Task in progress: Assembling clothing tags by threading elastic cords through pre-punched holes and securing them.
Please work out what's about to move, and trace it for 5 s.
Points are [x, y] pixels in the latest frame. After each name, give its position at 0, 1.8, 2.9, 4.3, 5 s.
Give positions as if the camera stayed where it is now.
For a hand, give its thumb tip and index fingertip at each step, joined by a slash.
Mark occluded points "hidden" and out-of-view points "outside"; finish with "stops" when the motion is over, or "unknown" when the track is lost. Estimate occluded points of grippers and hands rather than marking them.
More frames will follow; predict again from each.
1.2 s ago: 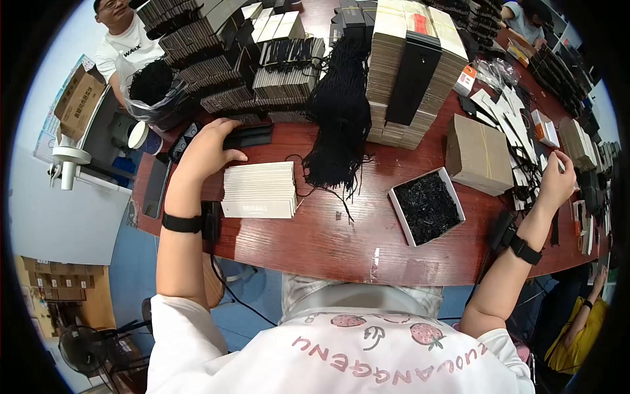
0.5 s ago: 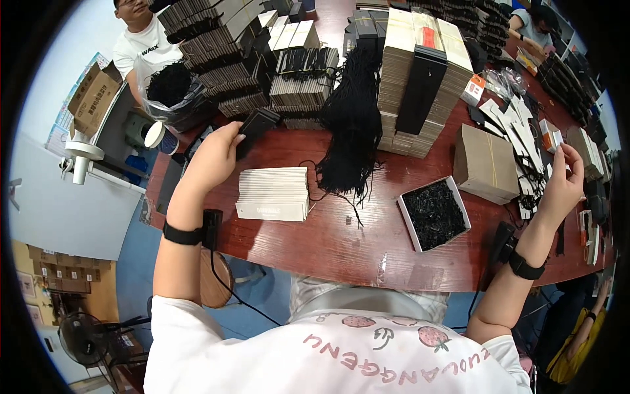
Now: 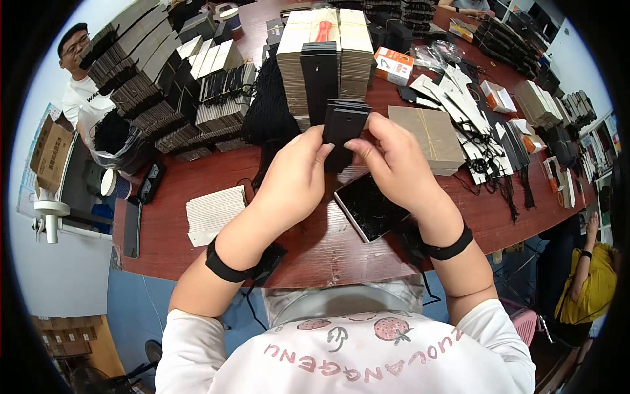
small stack of black tags: [344, 133] [354, 142] [323, 86] [336, 79] [336, 79]
left hand: [329, 149]/[332, 142] [336, 169]/[331, 156] [313, 83]/[310, 52] [259, 76]/[275, 75] [282, 61]/[305, 60]
right hand: [349, 147]/[354, 137] [364, 156]/[366, 143] [347, 112]/[367, 107] [377, 53]/[352, 67] [350, 62]/[326, 73]

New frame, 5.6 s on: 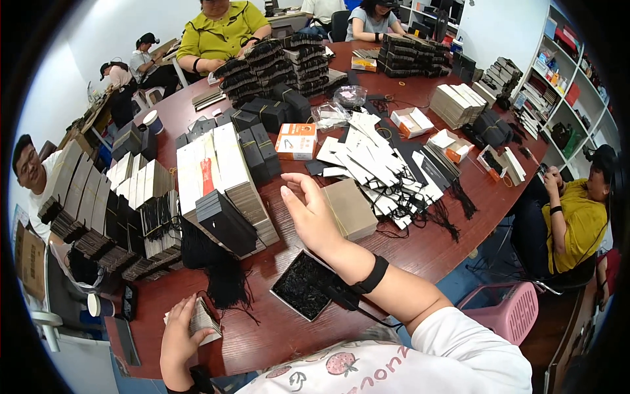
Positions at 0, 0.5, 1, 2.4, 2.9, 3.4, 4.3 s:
fanned stack of beige tags: [199, 321] [196, 307] [193, 305] [328, 194] [313, 203] [317, 218] [317, 218]
left hand: [212, 334]/[195, 301] [217, 326]/[191, 285] [210, 323]/[188, 288] [208, 248]/[204, 247] [200, 248]/[197, 247] [211, 247]/[201, 244] [267, 279]/[267, 276]
right hand: [284, 190]/[285, 177] [313, 165]/[303, 160] [310, 178]/[307, 166] [342, 201]/[339, 175] [320, 208]/[322, 180] [286, 228]/[297, 221] [269, 239]/[258, 244]

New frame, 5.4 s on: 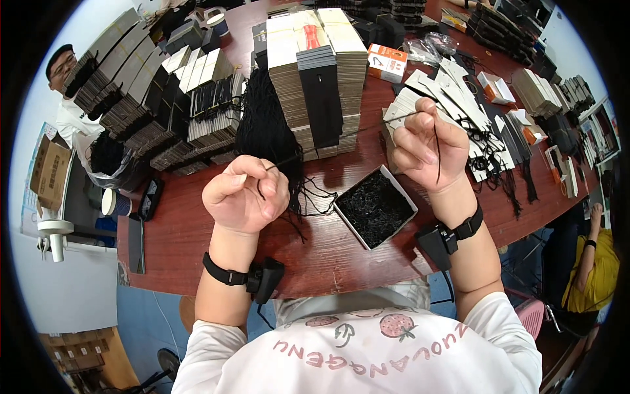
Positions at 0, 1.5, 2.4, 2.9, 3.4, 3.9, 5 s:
black elastic cord: [345, 138] [345, 173] [346, 168] [346, 161] [331, 158] [331, 161] [342, 172]
small black fastener: hidden hidden hidden hidden hidden [368, 178] [353, 165]
left hand: [244, 179]/[258, 171] [333, 177]/[345, 178] [334, 176]/[333, 142] [333, 174]/[338, 168] [324, 167]/[329, 163] [325, 167]/[330, 164] [336, 176]/[340, 173]
right hand: [440, 122]/[429, 100] [354, 163]/[344, 157] [348, 177]/[340, 171] [349, 165]/[341, 163] [369, 212]/[368, 204] [379, 176]/[379, 174] [362, 161]/[367, 154]

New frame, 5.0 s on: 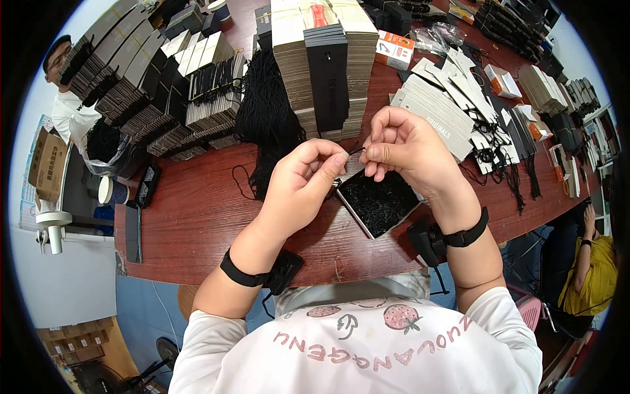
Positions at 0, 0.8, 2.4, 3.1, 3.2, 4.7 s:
black elastic cord: [346, 158] [353, 163] [340, 152] [346, 152] [347, 153] [356, 149]
small black fastener: [358, 151] [356, 161] [339, 157] [344, 155] stops
left hand: [340, 162]/[344, 159] [346, 166]/[352, 167] [331, 156]/[329, 157] [334, 161]/[332, 155] [335, 162]/[333, 155] [334, 157]/[341, 153]
right hand: [368, 146]/[373, 140] [361, 154]/[352, 148] [346, 157]/[346, 156] [353, 153]/[353, 153] [353, 153]/[354, 153] [358, 164]/[366, 160]

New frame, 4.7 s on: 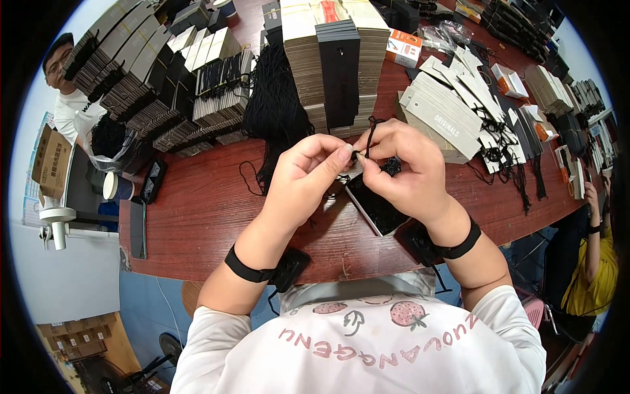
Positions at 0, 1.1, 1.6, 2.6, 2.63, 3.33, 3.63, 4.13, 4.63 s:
black elastic cord: [366, 146] [352, 155] [351, 151] [354, 155] [354, 156] [350, 161] [346, 150] [366, 156] [340, 176]
left hand: [344, 154]/[350, 149] [342, 152]/[343, 149] [340, 151]/[341, 147] [345, 157]/[346, 152] [345, 157]/[346, 152] [344, 150]/[346, 163] [330, 137]/[333, 153] [331, 173]/[316, 173] [351, 194]/[357, 164]
right hand: [367, 161]/[376, 157] [363, 155]/[359, 153] [365, 154]/[361, 150] [365, 155]/[361, 154] [364, 155]/[360, 155] [359, 164]/[356, 159] [359, 155]/[355, 153] [388, 144]/[387, 142] [352, 178]/[355, 171]

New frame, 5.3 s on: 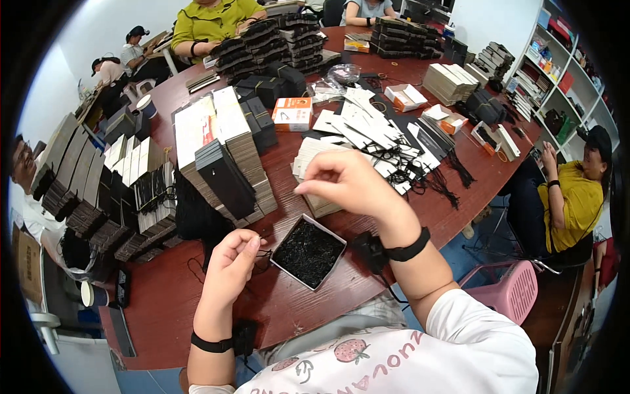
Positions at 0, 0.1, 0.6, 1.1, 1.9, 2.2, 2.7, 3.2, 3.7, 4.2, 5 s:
black elastic cord: [273, 229] [264, 229] [263, 220] [248, 222] [220, 177] [221, 189] [221, 194] [221, 194] [222, 195] [227, 194] [224, 208]
single beige tag: hidden hidden [333, 172] [247, 186] [236, 191] [232, 190] [227, 195] [228, 196] [229, 200] [234, 200] [234, 228]
left hand: [256, 240]/[262, 244] [255, 238]/[260, 241] [253, 233]/[258, 234] [244, 231]/[250, 231] [216, 192]/[221, 199] [230, 204]/[221, 205] [241, 212]/[223, 207] [244, 216]/[223, 207] [250, 222]/[230, 213] [261, 229]/[234, 210] [230, 236]/[237, 236]
right hand: [305, 188]/[312, 185] [330, 167]/[337, 164] [344, 173]/[348, 161] [259, 190]/[262, 180] [243, 199]/[254, 193] [248, 201]/[255, 189] [252, 212]/[251, 205] [256, 209]/[246, 201] [250, 212]/[257, 196] [240, 213]/[242, 191] [221, 192]/[225, 194]

